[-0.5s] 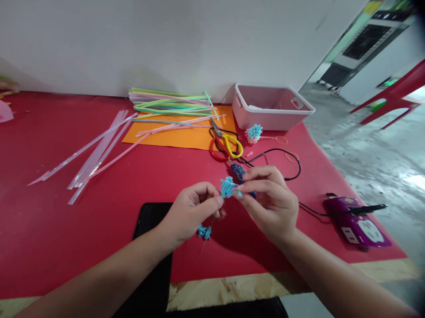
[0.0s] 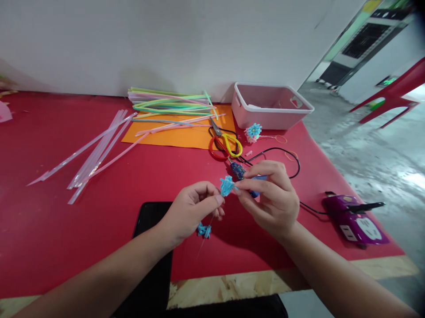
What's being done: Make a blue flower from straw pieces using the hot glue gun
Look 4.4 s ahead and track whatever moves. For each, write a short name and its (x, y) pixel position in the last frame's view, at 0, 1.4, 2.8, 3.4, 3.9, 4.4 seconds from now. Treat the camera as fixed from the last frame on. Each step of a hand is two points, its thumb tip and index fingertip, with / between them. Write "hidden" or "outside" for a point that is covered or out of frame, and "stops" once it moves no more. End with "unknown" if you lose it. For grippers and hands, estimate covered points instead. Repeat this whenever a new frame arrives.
blue flower on a wire stem: (227, 185) (229, 188) (209, 169) (211, 171) (217, 177) (217, 177)
small blue straw piece: hidden hidden (217, 199) hidden hidden (235, 188)
left hand: (227, 198)/(217, 204) (227, 199)/(218, 206) (210, 181)/(207, 188) (215, 182)/(210, 189) (220, 189)/(213, 195) (220, 188)/(213, 195)
right hand: (239, 186)/(236, 187) (238, 188)/(238, 188) (227, 196)/(215, 199) (234, 188)/(222, 188) (238, 184)/(231, 180) (236, 187)/(233, 185)

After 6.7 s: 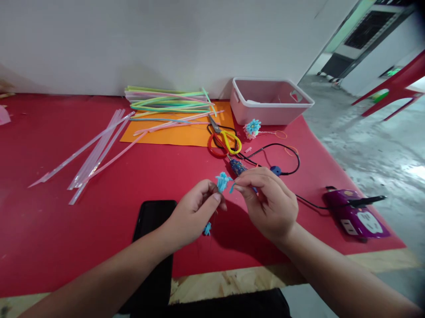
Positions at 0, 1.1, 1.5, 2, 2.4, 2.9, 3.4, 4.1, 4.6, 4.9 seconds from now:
blue flower on a wire stem: (222, 182) (226, 185) (226, 184) (195, 162) (199, 164) (208, 170) (222, 180) stops
small blue straw piece: hidden hidden hidden hidden (209, 231) (227, 199) (233, 182) (236, 182) (240, 185) (235, 186)
left hand: (220, 195)/(221, 200) (224, 196)/(226, 204) (227, 196)/(227, 202) (202, 173)/(196, 179) (206, 171)/(199, 182) (212, 180)/(204, 189) (219, 193)/(211, 198) (231, 193)/(223, 196) (229, 192)/(221, 194) (231, 193)/(225, 196)
right hand: (239, 184)/(236, 187) (238, 183)/(235, 186) (238, 184)/(234, 186) (219, 210)/(212, 212) (214, 223)/(207, 231) (229, 200)/(220, 198) (240, 181)/(237, 178) (238, 180)/(237, 176) (243, 185)/(244, 179) (240, 189)/(241, 189)

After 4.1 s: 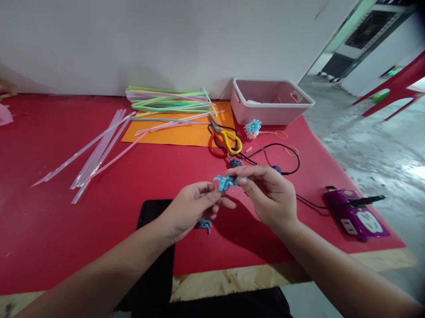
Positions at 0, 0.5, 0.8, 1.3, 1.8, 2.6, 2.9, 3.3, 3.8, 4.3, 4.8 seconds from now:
blue flower on a wire stem: (224, 184) (224, 181) (224, 181) (227, 185) (229, 186) (227, 187) (206, 166) (163, 147) (188, 160) (199, 167) (202, 167)
small blue straw piece: hidden hidden hidden hidden hidden hidden hidden (190, 196) (206, 195) (224, 194) (226, 185)
small blue straw piece: hidden hidden hidden hidden hidden hidden hidden (195, 192) (206, 197) (221, 204) (218, 200)
left hand: (231, 192)/(224, 195) (230, 191)/(221, 193) (231, 192)/(225, 195) (232, 194)/(229, 201) (232, 195)/(226, 202) (233, 197)/(222, 203) (212, 177)/(206, 182) (174, 155)/(171, 162) (193, 168)/(194, 173) (203, 177)/(208, 181) (205, 179)/(208, 181)
right hand: (238, 180)/(237, 175) (243, 184)/(245, 179) (240, 189)/(241, 188) (238, 188)/(234, 190) (238, 190)/(236, 191) (237, 191)/(232, 190) (246, 183)/(237, 182) (207, 206)/(204, 203) (214, 203)/(198, 204) (221, 197)/(226, 189) (225, 185)/(233, 183)

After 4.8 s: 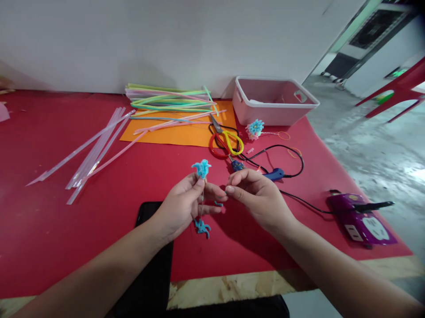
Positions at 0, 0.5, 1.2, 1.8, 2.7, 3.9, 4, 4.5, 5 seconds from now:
blue flower on a wire stem: (202, 169) (198, 167) (220, 182) (224, 188) (201, 166) (201, 166) (203, 167) (210, 173) (217, 179)
small blue straw piece: (218, 203) (218, 203) (218, 203) (218, 203) (218, 203) (219, 197) (221, 196) (226, 195) (232, 194)
left hand: (205, 181)/(208, 183) (202, 178)/(204, 181) (221, 192)/(214, 201) (223, 201)/(216, 207) (204, 176)/(201, 184) (205, 177)/(202, 183) (207, 178)/(203, 183) (215, 181)/(208, 189) (218, 190)/(212, 198)
right hand: (226, 188)/(234, 186) (223, 196)/(223, 190) (237, 192)/(232, 193) (238, 192)/(230, 192) (229, 190)/(221, 178) (225, 197)/(215, 195) (227, 195)/(217, 195) (227, 196)/(224, 194) (236, 194)/(235, 193)

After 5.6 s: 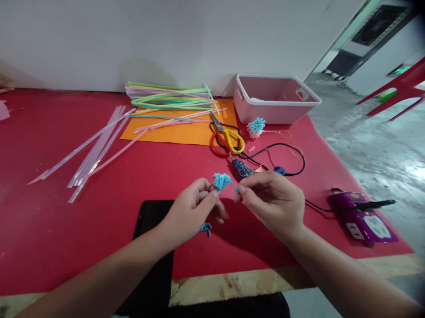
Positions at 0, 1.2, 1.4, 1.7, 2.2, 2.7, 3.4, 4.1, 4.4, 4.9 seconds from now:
blue flower on a wire stem: (221, 181) (224, 187) (224, 187) (224, 187) (211, 172) (203, 166) (204, 166) (214, 172) (224, 187) (246, 230)
small blue straw piece: hidden hidden hidden hidden hidden hidden (211, 219) (225, 207) hidden hidden
left hand: (224, 192)/(215, 197) (224, 197)/(219, 203) (223, 198)/(219, 203) (222, 198)/(219, 203) (212, 183)/(209, 190) (205, 175)/(203, 186) (206, 176)/(204, 185) (216, 184)/(210, 191) (215, 198)/(216, 201) (230, 215)/(233, 227)
right hand: (240, 188)/(241, 187) (237, 190)/(231, 190) (235, 190)/(231, 191) (235, 190)/(232, 191) (233, 195)/(228, 191) (208, 231)/(206, 227) (220, 215)/(206, 216) (227, 201)/(224, 199) (224, 211)/(221, 193) (237, 250)/(225, 227)

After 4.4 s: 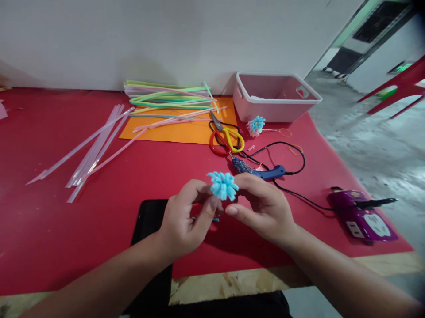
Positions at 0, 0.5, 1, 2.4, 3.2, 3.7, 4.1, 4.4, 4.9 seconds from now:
blue flower on a wire stem: (223, 186) (245, 229) (244, 233) (241, 206) (208, 165) (197, 158) (199, 160) stops
dark blue hot glue gun: (252, 172) (252, 172) (252, 172) (252, 172) (253, 177) (253, 187) stops
left hand: (215, 197)/(215, 200) (229, 214)/(233, 226) (231, 217)/(231, 224) (237, 211)/(233, 210) (208, 176)/(203, 185) (200, 171)/(196, 177) stops
right hand: (224, 210)/(221, 193) (236, 250)/(225, 226) (235, 251)/(231, 232) (224, 228)/(217, 200) (269, 180)/(253, 167) (252, 194)/(248, 182) (250, 196)/(250, 191) (250, 196)/(252, 192) (253, 196)/(258, 195)

